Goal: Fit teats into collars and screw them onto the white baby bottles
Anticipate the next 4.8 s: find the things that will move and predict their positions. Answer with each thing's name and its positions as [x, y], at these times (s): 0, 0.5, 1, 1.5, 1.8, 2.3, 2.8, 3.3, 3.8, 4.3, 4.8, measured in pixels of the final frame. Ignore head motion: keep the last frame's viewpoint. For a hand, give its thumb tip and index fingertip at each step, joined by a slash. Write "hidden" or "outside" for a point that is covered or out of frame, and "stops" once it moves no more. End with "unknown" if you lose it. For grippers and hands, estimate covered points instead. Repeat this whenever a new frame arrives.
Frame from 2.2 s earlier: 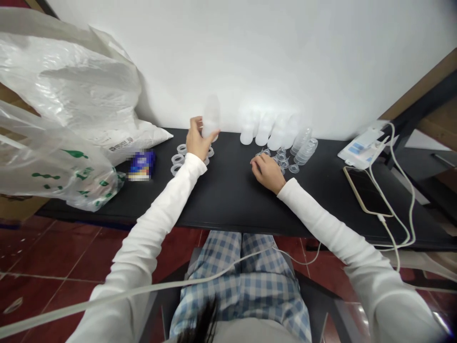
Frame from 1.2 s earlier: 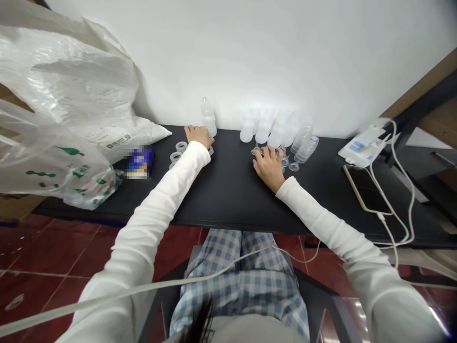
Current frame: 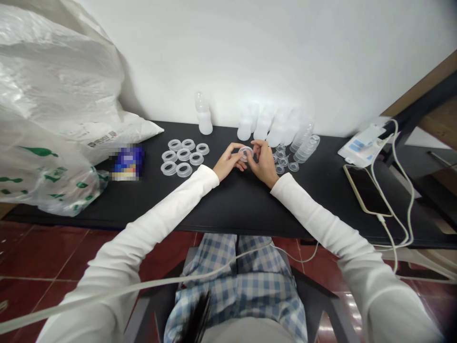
right hand: [246, 151]/[248, 143] [245, 153]/[242, 152] [244, 151]/[244, 150] [241, 156]/[243, 155] [241, 155]/[242, 153] [240, 159]/[245, 152] [241, 155]/[246, 152] [242, 153]/[245, 153] [243, 152]/[245, 153] [243, 152]/[246, 154] [246, 151]/[245, 148]

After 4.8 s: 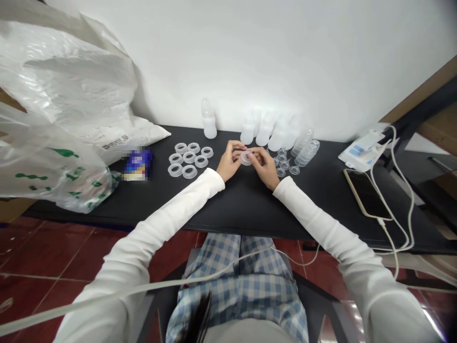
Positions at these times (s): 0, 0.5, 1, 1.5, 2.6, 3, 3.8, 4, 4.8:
white baby bottle: [248, 131] [249, 128] [233, 147] [235, 148] [227, 151] [226, 151] [231, 157] [232, 158] [236, 153]
translucent screw collar: [246, 158] [254, 153] [255, 146] [253, 149] [259, 169] [258, 170] [248, 160] [250, 159] [255, 154]
clear silicone teat: [247, 155] [256, 152] [261, 147] [259, 150] [259, 168] [257, 166] [253, 160] [255, 160] [261, 155]
left hand: [250, 156]/[242, 147] [254, 138]/[243, 130] [232, 153]/[231, 138] [234, 158]/[232, 137] [212, 135]/[219, 146] [213, 135]/[219, 146] [220, 139]/[224, 152] [222, 138]/[225, 155] [238, 159]/[233, 145]
right hand: [249, 154]/[248, 152] [258, 153]/[255, 149] [263, 149]/[260, 143] [262, 153]/[259, 153] [263, 154]/[257, 158] [253, 170]/[246, 164] [248, 167]/[251, 161] [251, 167]/[249, 168] [255, 160]/[257, 147]

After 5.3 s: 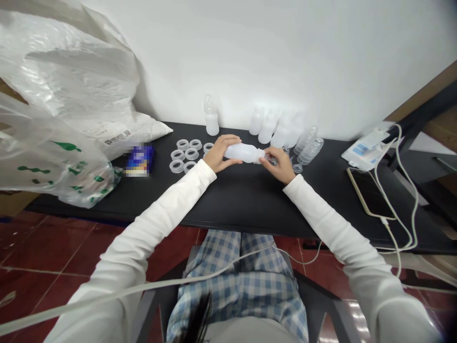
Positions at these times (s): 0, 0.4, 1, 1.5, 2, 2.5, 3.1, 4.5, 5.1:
white baby bottle: [241, 152] [243, 151] [236, 144] [239, 145] [242, 158] [249, 163] [245, 152] [226, 123] [226, 123]
translucent screw collar: [260, 156] [260, 154] [253, 145] [256, 145] [263, 159] [266, 161] [260, 154] [226, 111] [226, 111]
translucent screw collar: hidden hidden hidden hidden hidden [208, 157] [208, 157] [209, 158] [251, 151]
clear silicone teat: [266, 157] [265, 155] [259, 147] [262, 146] hidden hidden hidden [226, 103] [226, 103]
clear dome cap: hidden hidden hidden [309, 139] [273, 159] [273, 161] [268, 155] [226, 104] [226, 104]
left hand: [241, 165]/[241, 142] [236, 158]/[238, 147] [231, 149]/[232, 141] [237, 153]/[233, 139] [246, 160]/[240, 151] [254, 170]/[247, 155] [245, 159]/[244, 143] [222, 163]/[218, 155] [246, 145]/[244, 151]
right hand: [258, 158]/[262, 158] [258, 156]/[263, 160] [302, 138]/[310, 131] [301, 132]/[302, 129] [273, 152]/[270, 150] [276, 143]/[271, 155] [261, 151]/[263, 150] [270, 162]/[259, 159] [263, 155]/[260, 152]

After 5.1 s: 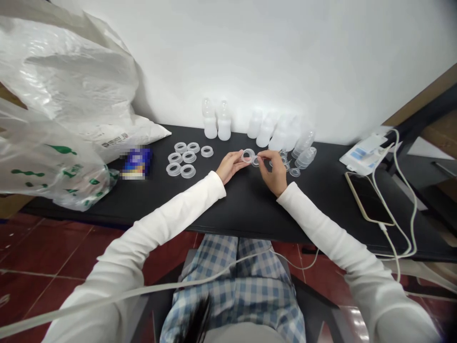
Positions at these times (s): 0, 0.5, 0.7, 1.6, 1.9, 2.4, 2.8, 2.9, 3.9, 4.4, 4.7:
translucent screw collar: [248, 155] [255, 161] [252, 159] [250, 165] stops
left hand: [244, 149]/[241, 154] [255, 161]/[248, 159] [254, 160]/[247, 155] [255, 162]/[248, 160] [255, 160]/[251, 161] [254, 162]/[249, 162] [253, 165]/[247, 160] [252, 166]/[248, 161] [253, 166]/[247, 160] [254, 163]/[249, 158] [256, 163]/[250, 160]
right hand: [260, 158]/[257, 156] [255, 160]/[258, 154] [255, 157]/[255, 156] [250, 161]/[256, 166] [250, 161]/[256, 165] [249, 161]/[256, 166] [249, 162]/[256, 165] [248, 163]/[256, 165] [246, 164]/[256, 162] [250, 159]/[257, 160] [251, 159]/[258, 162]

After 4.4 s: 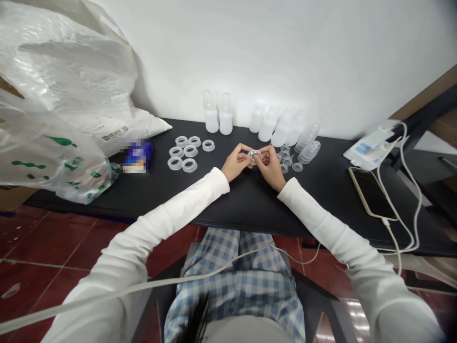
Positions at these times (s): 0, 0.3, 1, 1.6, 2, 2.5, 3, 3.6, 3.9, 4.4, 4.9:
white baby bottle: [256, 117] [256, 117] [256, 117] [256, 118] [256, 118] [243, 146] [242, 154] [243, 154] [243, 152] [240, 149] [244, 152]
translucent screw collar: [254, 155] [254, 157] [251, 154] [267, 152] [271, 145] [258, 145] [256, 153] [259, 154] [257, 152] [257, 160] [259, 158]
clear silicone teat: [254, 155] [255, 156] [254, 147] [271, 150] [276, 143] [264, 146] [262, 153] [265, 154] [262, 153] [262, 164] [264, 161]
left hand: [257, 157]/[251, 153] [258, 158]/[252, 155] [255, 156]/[245, 150] [253, 128]/[247, 120] [260, 120]/[254, 114] [247, 154]/[245, 139] [247, 162]/[250, 144] [248, 162]/[252, 146] [248, 161]/[251, 141] [246, 158]/[249, 158] [246, 159]/[248, 150]
right hand: [253, 154]/[259, 154] [253, 153]/[261, 156] [261, 149]/[258, 148] [269, 146]/[275, 152] [275, 144]/[276, 142] [263, 151]/[262, 143] [264, 155]/[259, 159] [264, 152]/[264, 157] [257, 160]/[257, 145] [261, 154]/[259, 166] [264, 148]/[255, 169]

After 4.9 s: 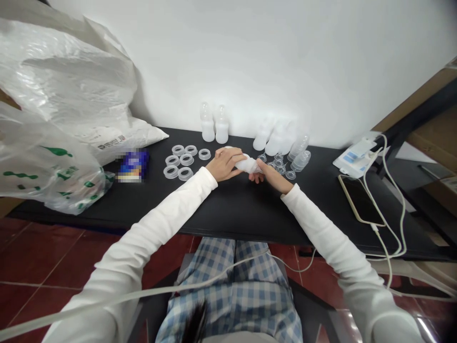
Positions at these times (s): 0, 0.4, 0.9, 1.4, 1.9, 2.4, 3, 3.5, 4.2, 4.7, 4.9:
white baby bottle: [239, 161] [235, 157] [235, 156] [237, 164] [240, 168] [239, 154] [192, 127] stops
translucent screw collar: [253, 167] [248, 157] [248, 155] [251, 162] [251, 168] [252, 155] [191, 117] stops
translucent screw collar: [204, 154] [204, 154] [204, 154] [204, 154] [204, 154] [204, 154] [204, 154] [205, 153] [236, 155] [248, 162] [249, 164]
clear silicone teat: [258, 170] [254, 157] [254, 155] [258, 162] [259, 168] [259, 156] [189, 109] stops
clear dome cap: hidden hidden [299, 148] [260, 162] [259, 168] [259, 156] [189, 110] stops
left hand: [241, 167]/[243, 159] [240, 163]/[243, 149] [241, 162]/[243, 148] [241, 170]/[248, 152] [246, 175]/[250, 156] [245, 160]/[246, 145] [196, 123]/[186, 115] [216, 155]/[210, 144] [238, 152]/[234, 151] [246, 153]/[243, 159] [249, 156]/[246, 160]
right hand: [258, 157]/[250, 177] [295, 142]/[300, 133] [290, 147]/[299, 134] [257, 166]/[255, 156] [251, 168]/[252, 162] [263, 154]/[258, 159] [263, 167]/[265, 170] [269, 172]/[268, 171] [260, 165]/[253, 165] [253, 163]/[254, 163] [252, 163]/[254, 163]

